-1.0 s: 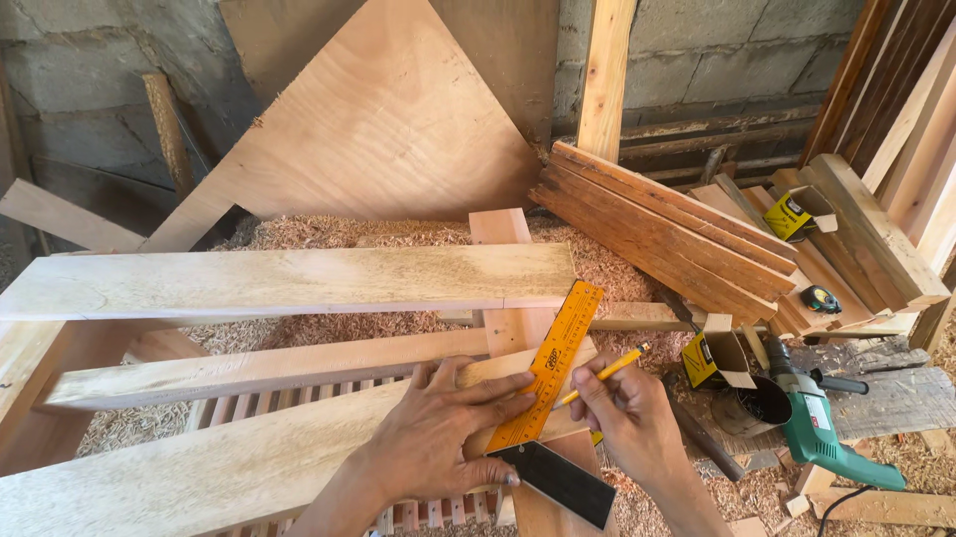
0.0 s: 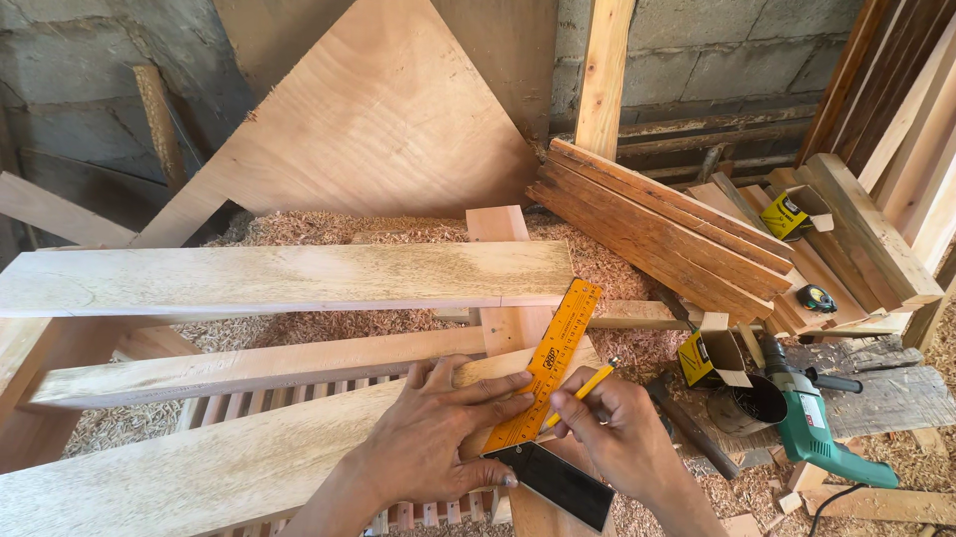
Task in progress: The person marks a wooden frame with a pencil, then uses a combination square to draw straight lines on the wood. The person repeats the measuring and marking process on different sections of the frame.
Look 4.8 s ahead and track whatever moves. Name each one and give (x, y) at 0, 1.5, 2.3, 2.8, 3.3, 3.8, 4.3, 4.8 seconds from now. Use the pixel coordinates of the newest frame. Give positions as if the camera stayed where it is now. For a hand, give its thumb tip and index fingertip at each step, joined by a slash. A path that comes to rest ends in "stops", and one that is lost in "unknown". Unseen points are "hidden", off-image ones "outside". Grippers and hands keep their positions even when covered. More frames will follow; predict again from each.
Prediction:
orange try square with black handle: (539, 394) (537, 399) (571, 403) (645, 313) (525, 341) (420, 356) (293, 476) (343, 436)
yellow pencil: (581, 392) (616, 346) (599, 473) (685, 375) (571, 392) (475, 365) (368, 467) (415, 437)
long pale wooden plank: (254, 465) (254, 465) outside outside (264, 370) (220, 428) (167, 519) outside
left hand: (508, 486)/(523, 401) (515, 488)/(523, 399) (476, 506)/(487, 364) (439, 447)/(403, 308) (274, 144)/(72, 136) outside/(56, 423) outside (20, 486)/outside
right hand: (556, 399)/(553, 407) (591, 346)/(592, 343) (560, 461)/(584, 419) (608, 376)/(670, 339) (518, 411)/(539, 331) (437, 428)/(433, 347) (337, 535)/(302, 460) (374, 501)/(352, 416)

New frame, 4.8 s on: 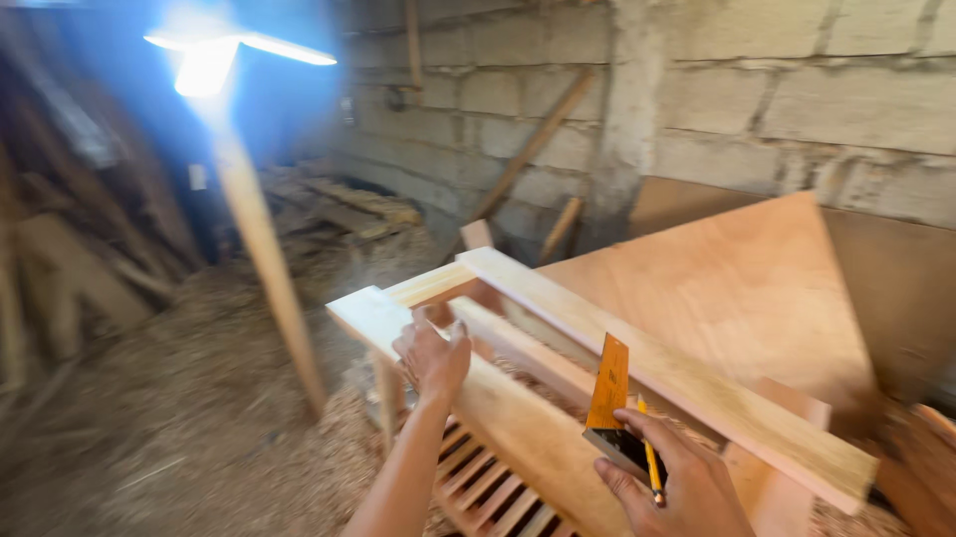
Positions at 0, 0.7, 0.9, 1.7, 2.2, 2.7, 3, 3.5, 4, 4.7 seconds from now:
orange try square with black handle: (608, 410) (840, 475) (841, 467) (839, 434) (805, 431) (817, 443) (819, 445) (817, 443) (816, 438) (811, 420)
yellow pencil: (650, 452) (875, 533) (874, 520) (859, 477) (812, 477) (851, 506) (855, 510) (840, 510) (839, 508) (843, 459)
long pale wooden plank: (500, 410) (551, 382) (551, 382) hidden hidden hidden hidden hidden hidden hidden
long pale wooden plank: (642, 358) (595, 337) (593, 336) (595, 334) (607, 347) (613, 354) (618, 357) (615, 350) (620, 350) (597, 334)
left hand: (464, 324)/(428, 308) (701, 453)/(751, 393) (721, 458)/(758, 407) (732, 439)/(774, 394) (759, 470)/(828, 446) (771, 469)/(819, 449) (763, 468)/(822, 451) (770, 464)/(819, 445) (765, 463)/(815, 442) (661, 401)/(722, 365)
right hand: (599, 462)/(618, 407) (817, 514)/(844, 481) (821, 512)/(845, 478) (816, 473)/(842, 443) (779, 471)/(803, 442) (795, 486)/(849, 475) (796, 493)/(850, 475) (793, 499)/(834, 476) (800, 500)/(841, 477) (801, 459)/(826, 441)

